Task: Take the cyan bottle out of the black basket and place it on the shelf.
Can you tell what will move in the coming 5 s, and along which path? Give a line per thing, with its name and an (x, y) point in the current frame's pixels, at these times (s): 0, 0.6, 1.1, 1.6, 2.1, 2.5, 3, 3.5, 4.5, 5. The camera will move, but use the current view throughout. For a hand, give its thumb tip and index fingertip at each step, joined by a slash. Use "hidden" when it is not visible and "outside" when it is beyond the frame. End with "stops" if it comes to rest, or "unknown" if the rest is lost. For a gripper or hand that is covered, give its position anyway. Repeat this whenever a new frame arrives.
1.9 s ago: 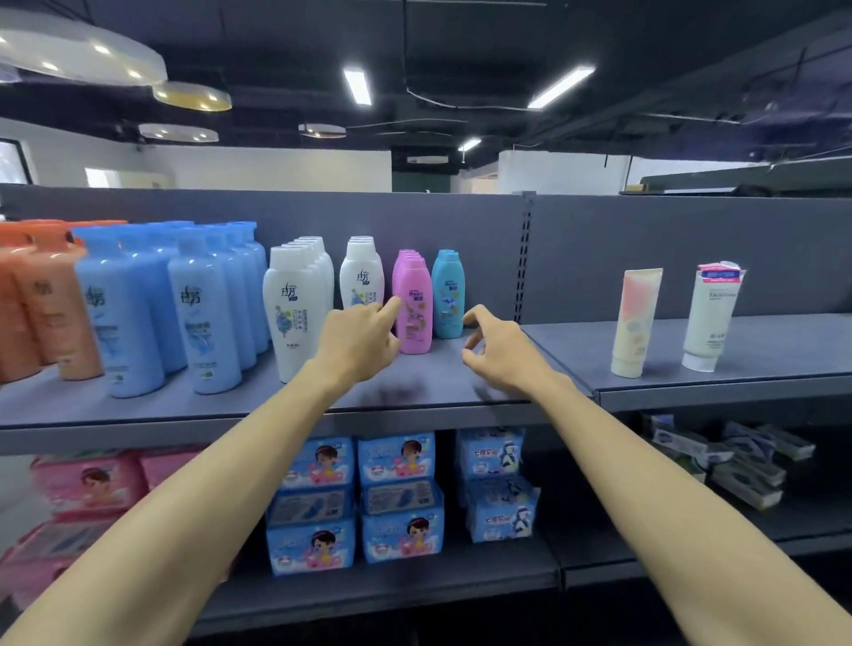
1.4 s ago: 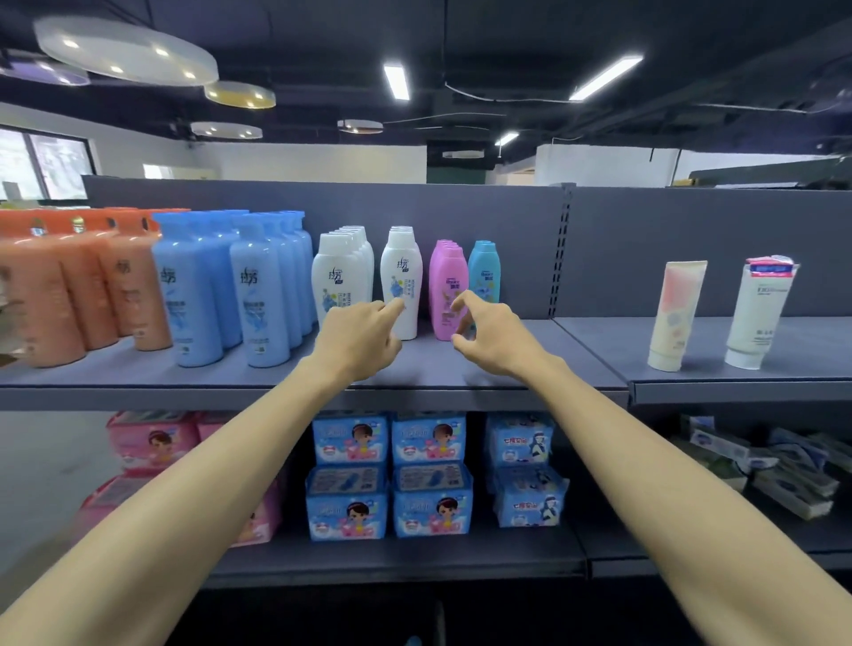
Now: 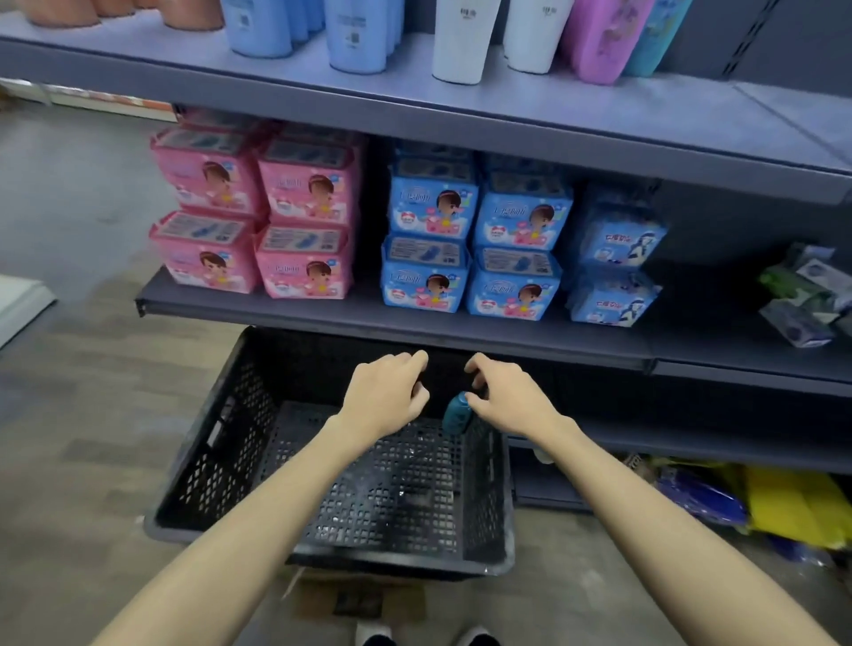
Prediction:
cyan bottle: (457, 414) (457, 414) (457, 414) (457, 414) (457, 414) (453, 406) (448, 412) (445, 405) (435, 393) (433, 357)
left hand: (419, 384)/(415, 374) (422, 398)/(418, 390) (429, 408)/(422, 394) (425, 408)/(417, 393) (421, 414)/(413, 399) (412, 428)/(404, 416) (406, 434)/(399, 420) (401, 436)/(395, 421) (399, 420)/(391, 406) (368, 374)/(364, 362)
right hand: (465, 395)/(468, 372) (452, 409)/(458, 382) (447, 412)/(459, 385) (449, 422)/(461, 387) (459, 405)/(464, 403) (450, 404)/(459, 415) (432, 408)/(463, 425) (428, 411)/(444, 413) (427, 402)/(438, 385) (426, 369)/(435, 350)

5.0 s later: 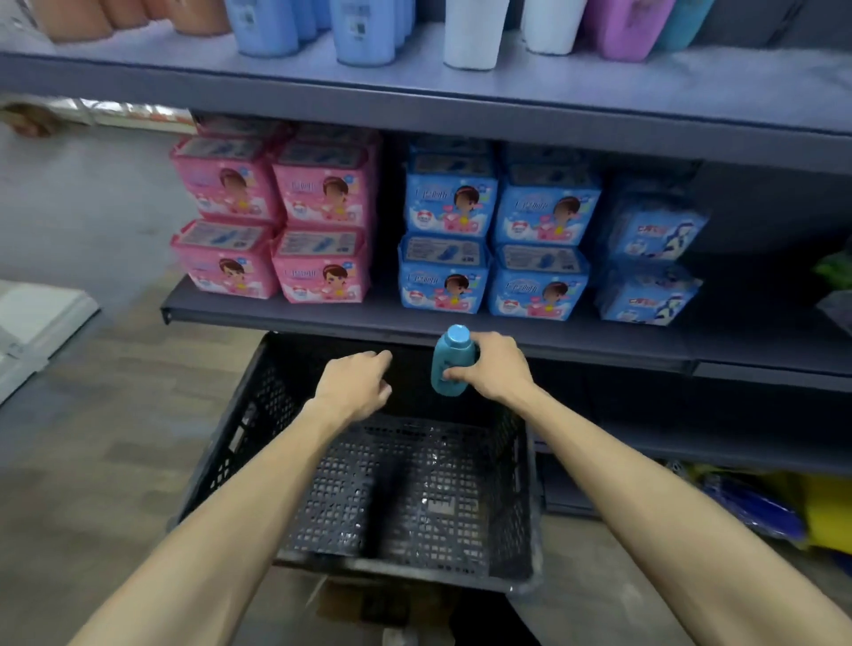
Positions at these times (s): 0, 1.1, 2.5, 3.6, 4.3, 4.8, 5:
cyan bottle: (453, 361) (538, 207) outside outside outside stops
left hand: (386, 379)/(382, 367) (444, 210)/(441, 191) outside (639, 16)/(633, 5) outside outside outside
right hand: (445, 374)/(454, 353) (526, 223)/(540, 197) outside (711, 57)/(727, 18) (703, 41)/(714, 8) (696, 37)/(714, 6) (694, 36)/outside

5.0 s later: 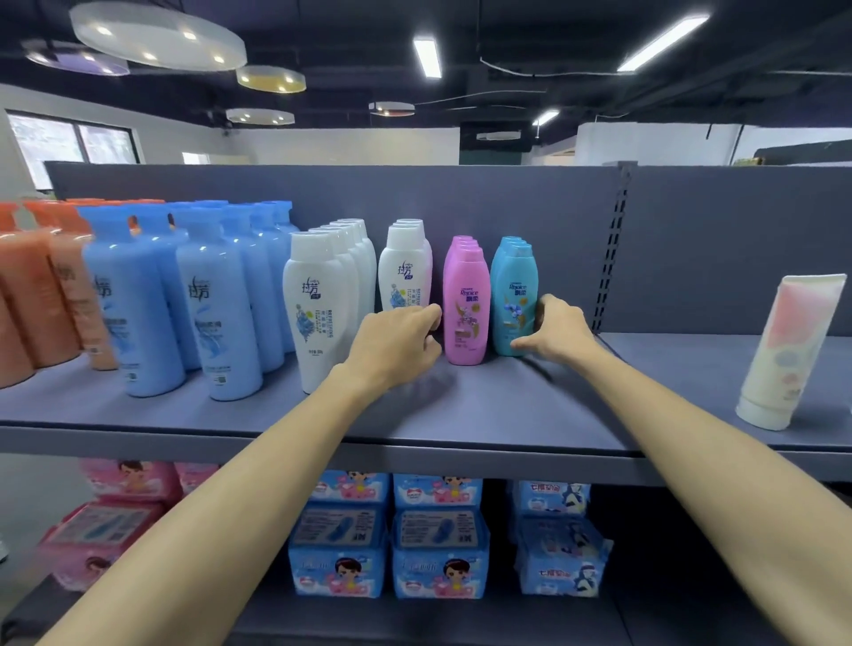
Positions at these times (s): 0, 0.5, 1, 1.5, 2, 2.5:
left hand: (428, 336)/(425, 329) (365, 322)/(363, 314) (296, 343)/(284, 335) (210, 371)/(200, 358) (88, 350)/(83, 337) (93, 360)/(51, 345)
right hand: (512, 348)/(533, 319) (434, 274)/(445, 239) (323, 283)/(334, 252) (288, 290)/(292, 253) (136, 308)/(153, 273) (136, 304)/(153, 281)

